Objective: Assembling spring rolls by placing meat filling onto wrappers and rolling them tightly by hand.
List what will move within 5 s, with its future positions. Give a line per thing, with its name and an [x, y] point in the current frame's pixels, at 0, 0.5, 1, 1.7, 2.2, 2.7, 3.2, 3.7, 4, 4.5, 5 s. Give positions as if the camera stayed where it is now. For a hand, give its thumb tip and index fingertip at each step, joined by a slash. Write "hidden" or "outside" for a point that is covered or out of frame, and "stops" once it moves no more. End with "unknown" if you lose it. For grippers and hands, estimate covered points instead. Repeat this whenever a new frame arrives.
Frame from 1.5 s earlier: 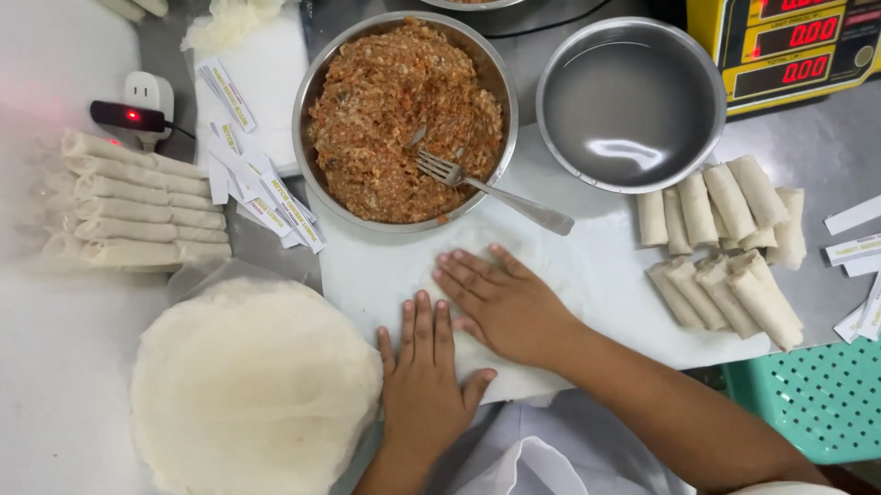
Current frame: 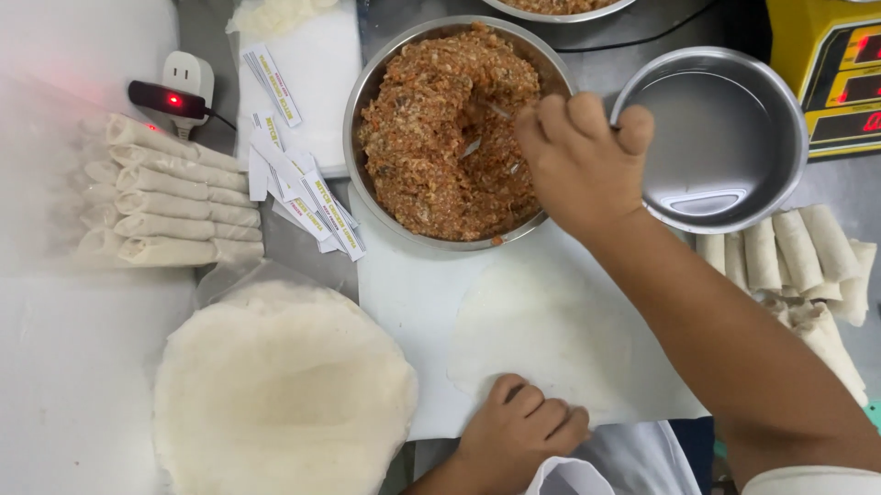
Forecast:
metal fork: [540, 120] [602, 252] [632, 372] [615, 385] [562, 189] [542, 197] [608, 375] [554, 198] [565, 198] stops
thin spring roll wrapper: [542, 337] [542, 337] [542, 337] [542, 337] [542, 337] [542, 337] [542, 337] [552, 329] [543, 329] [547, 327] [572, 354]
small portion of meat filling: hidden [530, 272] [564, 390] [565, 389] [569, 391] [569, 391] [566, 393] [556, 363] [558, 362] [552, 363] [568, 386]
left hand: [566, 414]/[572, 416] [552, 411]/[564, 415] [556, 415]/[558, 425] [546, 417]/[560, 430] [546, 423]/[557, 422] [541, 417]/[555, 418] [555, 415]/[555, 424] [531, 356]/[528, 347] [548, 373]/[543, 351] [535, 347]/[527, 319] [568, 415]/[580, 421]
right hand: [567, 137]/[542, 124] [621, 240]/[624, 262] [637, 369]/[668, 377] [620, 381]/[645, 390] [562, 194]/[587, 194] [541, 186]/[563, 200] [606, 374]/[640, 371] [580, 218]/[536, 185] [586, 340]/[558, 313] [562, 337]/[543, 315] [608, 388]/[577, 371]

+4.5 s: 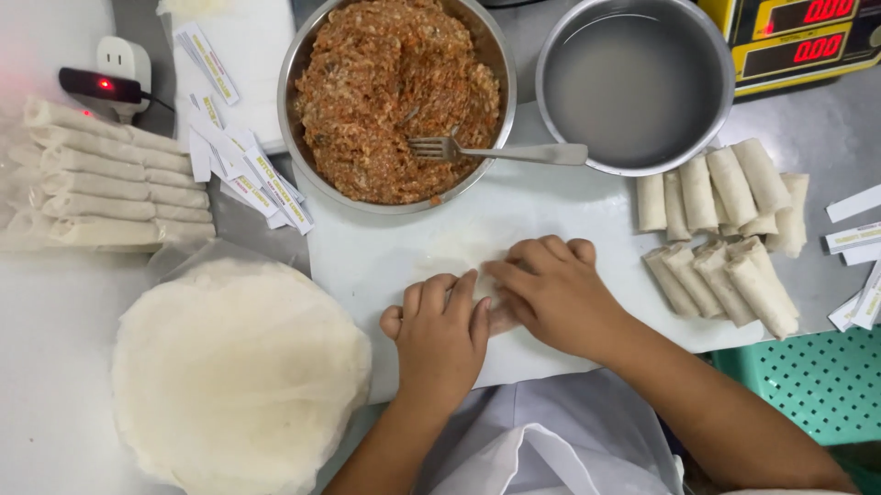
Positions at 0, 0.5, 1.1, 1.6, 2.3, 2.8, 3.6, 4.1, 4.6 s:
thin spring roll wrapper: [482, 278] [493, 298] [496, 305] [506, 283] [488, 287] [484, 280] [487, 287] [504, 279] [510, 273]
small portion of meat filling: [500, 318] [509, 336] [515, 346] [516, 314] [508, 335] [496, 319] [504, 318] [513, 312] hidden
left hand: [482, 303]/[474, 277] [505, 361]/[519, 367] [503, 366]/[518, 377] [496, 306]/[491, 292] [500, 337]/[498, 333] [480, 320]/[468, 312] [442, 352]/[453, 327] [474, 334]/[493, 324] [501, 333]/[519, 319]
right hand: [511, 292]/[491, 272] [551, 335]/[520, 321] [557, 340]/[504, 332] [579, 315]/[541, 312] [529, 330]/[520, 327] [513, 307]/[522, 294] [574, 323]/[540, 287] [581, 308]/[561, 307] [560, 318]/[541, 309]

